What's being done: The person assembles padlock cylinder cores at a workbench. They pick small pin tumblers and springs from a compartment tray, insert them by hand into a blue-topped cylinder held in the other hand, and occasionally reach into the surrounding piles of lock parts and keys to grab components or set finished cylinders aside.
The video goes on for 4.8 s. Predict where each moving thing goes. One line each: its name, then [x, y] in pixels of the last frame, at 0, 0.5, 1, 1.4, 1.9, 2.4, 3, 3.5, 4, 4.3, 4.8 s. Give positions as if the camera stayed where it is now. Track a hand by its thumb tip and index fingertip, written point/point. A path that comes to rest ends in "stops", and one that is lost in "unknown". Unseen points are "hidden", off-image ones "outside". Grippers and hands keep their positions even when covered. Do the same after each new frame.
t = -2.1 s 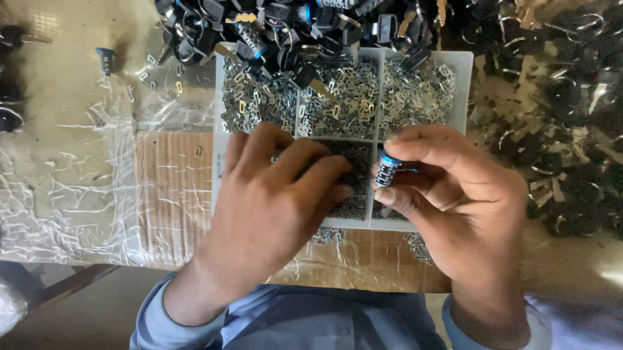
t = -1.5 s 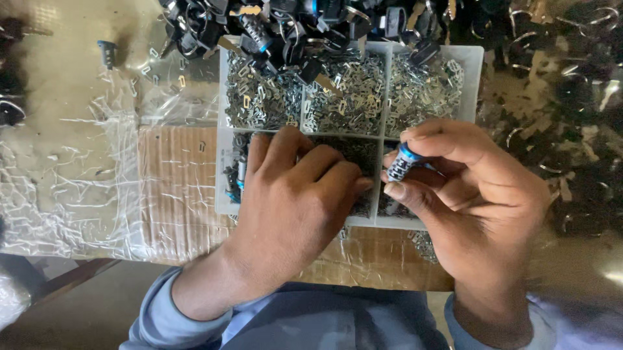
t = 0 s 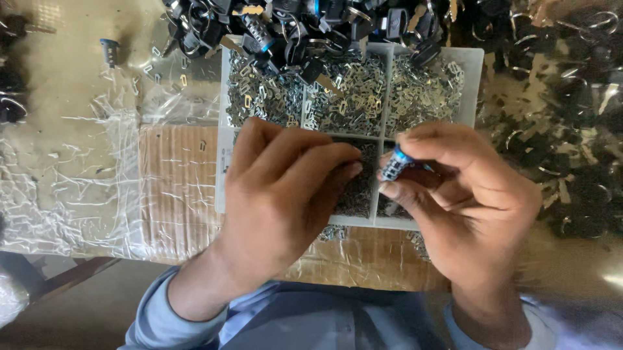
blue-topped lock cylinder core: [394, 165] [386, 180] [382, 183] [376, 182] [390, 167] [385, 176] [383, 182] [376, 186] [384, 179] [383, 189] [385, 189]
left hand: [355, 174]/[347, 161] [366, 186]/[357, 178] [365, 190]/[355, 182] [368, 192]/[349, 174] [360, 182]/[351, 171] [363, 191]/[352, 176] [356, 194]/[354, 185] [360, 195]/[348, 175] [355, 189]/[350, 174] [363, 188]/[345, 175] [368, 196]/[356, 184]
right hand: [388, 182]/[406, 148] [383, 189]/[399, 161] [377, 194]/[392, 168] [375, 190]/[391, 162] [384, 181]/[405, 147] [382, 185]/[395, 161] [381, 192]/[396, 168] [379, 197]/[392, 172] [383, 188]/[395, 160] [376, 196]/[395, 175] [371, 197]/[393, 185]

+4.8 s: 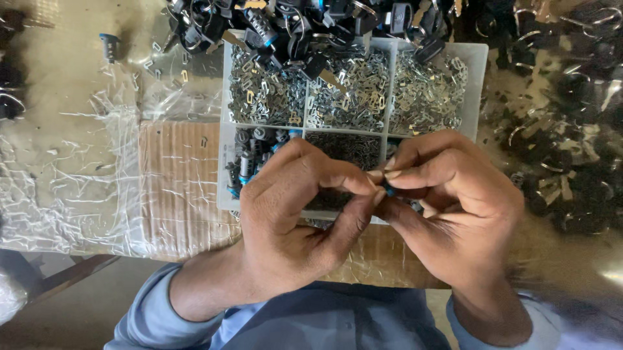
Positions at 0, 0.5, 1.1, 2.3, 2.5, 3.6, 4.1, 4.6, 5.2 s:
blue-topped lock cylinder core: [387, 186] [388, 180] [392, 164] [420, 174] [459, 295] [558, 308] [507, 214] [371, 313] [339, 317]
pair of black-headed keys on a ring: hidden hidden hidden hidden hidden [499, 274] [455, 259] stops
left hand: [371, 193]/[359, 180] [365, 188]/[355, 176] [353, 170]/[358, 157] [351, 177]/[356, 158] [384, 235]/[393, 220] [459, 284]/[477, 275] [373, 281]/[394, 261] [266, 267]/[268, 255] [290, 273]/[269, 237]
right hand: [374, 194]/[396, 182] [380, 188]/[397, 164] [388, 182]/[407, 147] [418, 200]/[440, 167] [433, 307]/[470, 280] [535, 312]/[577, 294] [486, 225]/[526, 220] [363, 335]/[387, 300] [329, 341]/[342, 308]

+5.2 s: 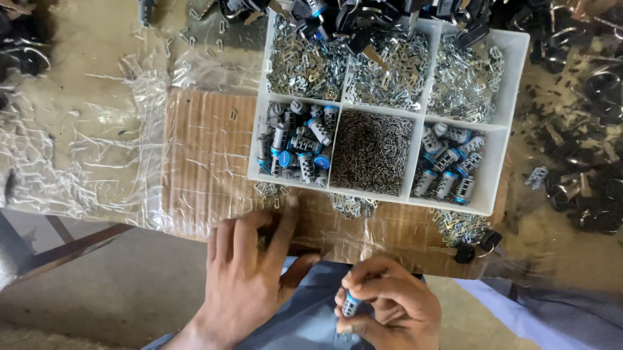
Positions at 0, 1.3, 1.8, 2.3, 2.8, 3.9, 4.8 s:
blue-topped lock cylinder core: [351, 302] [387, 310] [394, 299] [409, 312] [424, 325] [384, 300] [367, 301]
left hand: [303, 258]/[286, 219] [347, 272]/[353, 247] [365, 265]/[370, 258] [377, 322]/[383, 304] [376, 274]/[394, 244] [362, 298]/[371, 289] [295, 273]/[297, 253]
right hand: [339, 326]/[355, 293] [379, 326]/[394, 293] [380, 316]/[399, 283] [376, 330]/[390, 299] [407, 339]/[435, 311] [374, 325]/[392, 285] [357, 316]/[371, 281]

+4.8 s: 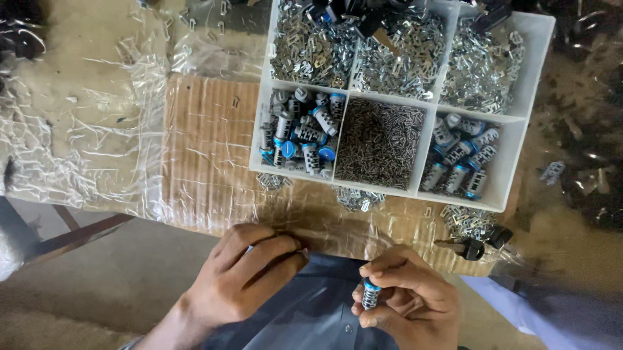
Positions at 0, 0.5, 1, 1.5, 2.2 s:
blue-topped lock cylinder core: [370, 295] [367, 297] [389, 297] [379, 287] [356, 298]
left hand: [297, 265]/[299, 245] [353, 321]/[364, 300] [333, 270]/[349, 247] [353, 299]/[366, 294] [321, 277]/[318, 247]
right hand: [359, 309]/[374, 275] [359, 320]/[370, 290] [376, 314]/[395, 279] [368, 304]/[382, 272] [349, 323]/[355, 288]

